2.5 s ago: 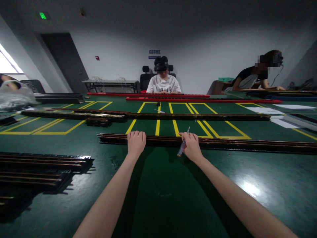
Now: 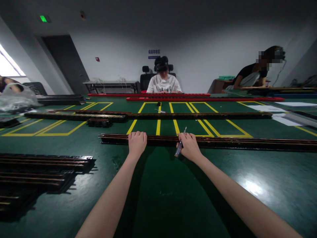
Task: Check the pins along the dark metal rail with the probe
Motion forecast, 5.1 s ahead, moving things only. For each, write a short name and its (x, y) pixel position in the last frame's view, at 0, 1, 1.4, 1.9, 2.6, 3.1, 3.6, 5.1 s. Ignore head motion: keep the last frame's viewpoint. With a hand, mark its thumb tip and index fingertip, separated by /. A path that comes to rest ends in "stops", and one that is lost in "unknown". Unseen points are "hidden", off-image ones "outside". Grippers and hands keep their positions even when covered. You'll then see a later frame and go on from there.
long dark metal rail with copper strips: (211, 142) (210, 142) (210, 142) (217, 142) (218, 142) (222, 142) stops
right hand: (179, 143)/(178, 141) (178, 143)/(178, 140) (179, 143)/(177, 140) (186, 141)/(182, 140) (181, 142)/(179, 140) (185, 143)/(180, 141) (180, 143)/(178, 140) (173, 142)/(178, 141)

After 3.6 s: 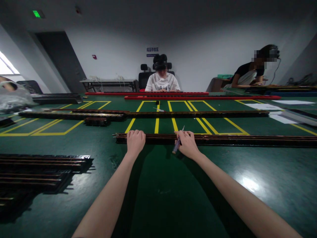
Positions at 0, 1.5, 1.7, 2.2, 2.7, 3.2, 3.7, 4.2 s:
long dark metal rail with copper strips: (220, 140) (222, 140) (222, 140) (221, 139) (219, 135) (221, 133) stops
syringe-like probe: (177, 144) (178, 145) (178, 144) (178, 144) (179, 140) (177, 137) (175, 136) (175, 135)
left hand: (143, 132)/(144, 135) (144, 133)/(144, 137) (144, 132)/(144, 137) (144, 132)/(144, 137) (145, 131)/(146, 135) (146, 129)/(147, 132) (146, 129)/(148, 131) (134, 126)/(131, 125)
right hand: (179, 141)/(176, 138) (171, 140)/(176, 139) (172, 141)/(176, 139) (173, 139)/(177, 139) (172, 137)/(177, 136) (170, 135)/(175, 134) stops

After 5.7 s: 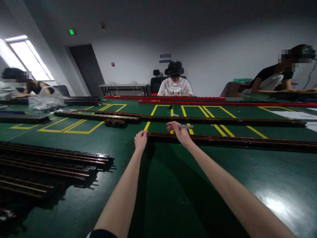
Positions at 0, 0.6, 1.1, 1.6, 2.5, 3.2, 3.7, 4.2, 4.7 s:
long dark metal rail with copper strips: (239, 142) (236, 142) (242, 143) (242, 143) (245, 143) (242, 144) (235, 145) (229, 146) (227, 146)
syringe-like probe: (184, 127) (169, 128) (170, 132) (169, 129) (174, 131) (174, 132) (172, 134) (171, 136) (170, 136)
left hand: (146, 133)/(148, 132) (147, 132)/(149, 132) (147, 132)/(150, 132) (147, 132)/(151, 133) (155, 139)/(157, 133) (153, 139)/(156, 133) (143, 142)/(147, 136) (143, 143)/(147, 136) (149, 143)/(150, 137)
right hand: (172, 122)/(167, 126) (159, 127)/(159, 128) (159, 132)/(160, 133) (160, 131)/(161, 133) (163, 131)/(164, 133) (164, 132)/(164, 134) (161, 135)/(161, 138) (158, 137)/(159, 139) (159, 136)/(159, 139)

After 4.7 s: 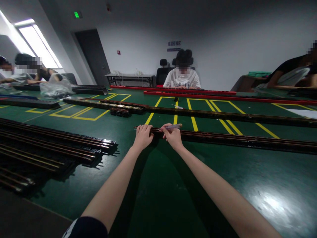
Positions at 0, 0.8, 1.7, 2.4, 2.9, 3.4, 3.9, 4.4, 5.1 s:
long dark metal rail with copper strips: (232, 140) (227, 140) (226, 140) (223, 140) (220, 140) (218, 140) stops
left hand: (151, 133)/(153, 127) (143, 132)/(146, 128) (150, 134)/(151, 129) (146, 134)/(148, 129) (144, 134)/(148, 129) (141, 135)/(148, 128) (148, 135)/(149, 129) stops

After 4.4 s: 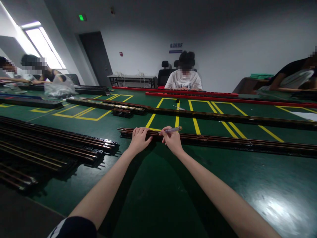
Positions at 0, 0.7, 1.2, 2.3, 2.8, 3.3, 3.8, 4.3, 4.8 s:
long dark metal rail with copper strips: (219, 143) (218, 143) (215, 142) (214, 143) (216, 142) (214, 143) (212, 143) stops
left hand: (150, 136)/(150, 130) (150, 136)/(151, 130) (146, 136)/(151, 132) (148, 136)/(151, 131) (152, 137)/(151, 131) (151, 137)/(150, 132) (148, 137)/(148, 132) (145, 137)/(147, 131) (142, 137)/(149, 131)

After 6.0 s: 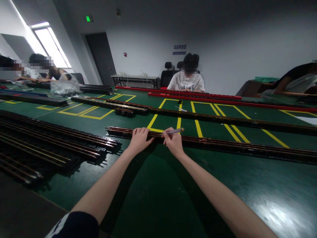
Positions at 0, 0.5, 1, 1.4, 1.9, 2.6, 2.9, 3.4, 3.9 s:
syringe-like probe: (175, 132) (175, 131) (175, 131) (175, 131) (174, 131) (178, 131) (179, 134) (184, 133) (184, 134)
left hand: (153, 137)/(150, 132) (151, 137)/(149, 132) (149, 137)/(150, 132) (145, 136)/(149, 132) (145, 136)/(149, 132) (151, 138)/(155, 132) stops
right hand: (162, 131)/(163, 135) (162, 132)/(163, 135) (162, 131)/(163, 135) (162, 131)/(163, 135) (162, 131)/(163, 136) (165, 131)/(166, 136) (165, 133)/(166, 137) (171, 131)/(171, 136) (170, 132)/(170, 137)

